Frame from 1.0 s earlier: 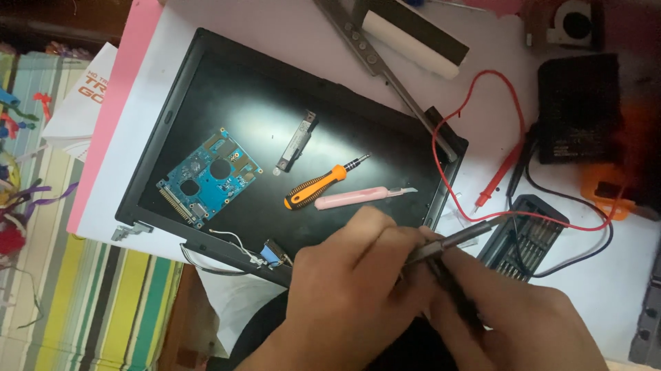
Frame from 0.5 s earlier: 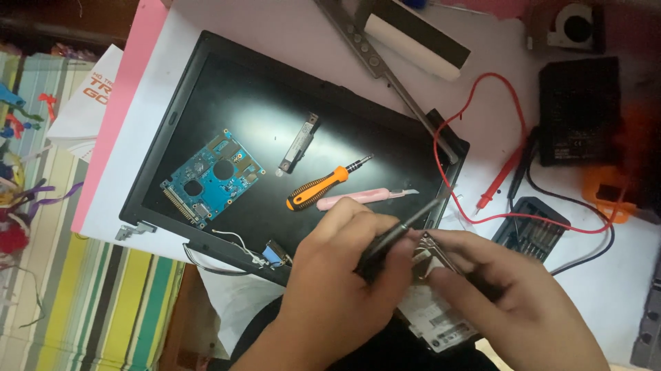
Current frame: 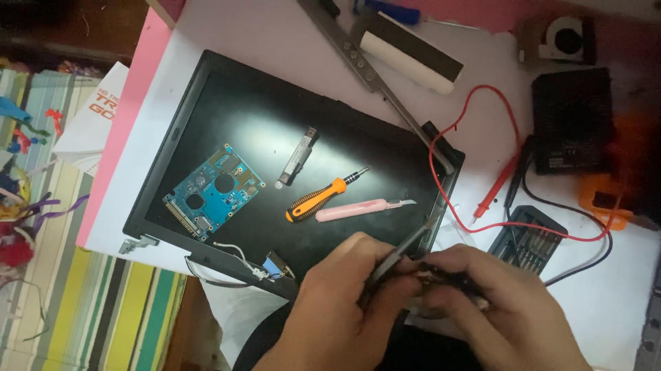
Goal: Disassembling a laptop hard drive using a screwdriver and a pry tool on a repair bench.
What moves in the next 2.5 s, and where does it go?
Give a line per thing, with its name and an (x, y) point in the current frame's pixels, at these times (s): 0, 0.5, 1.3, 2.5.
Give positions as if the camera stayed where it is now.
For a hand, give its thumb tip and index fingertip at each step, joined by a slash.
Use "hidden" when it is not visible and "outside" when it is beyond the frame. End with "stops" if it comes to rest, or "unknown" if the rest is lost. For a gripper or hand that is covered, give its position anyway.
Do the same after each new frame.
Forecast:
laptop hard drive: (446, 289) (435, 284) (446, 287) (423, 293)
gray precision screwdriver: (388, 264) (380, 262) (384, 270) (351, 239)
left hand: (405, 280)/(408, 269) (402, 284)/(404, 261) (403, 280)/(407, 270) (329, 268)/(356, 222)
right hand: (436, 298)/(424, 275) (428, 292)/(411, 284) (428, 296)/(424, 278) (433, 273)/(421, 251)

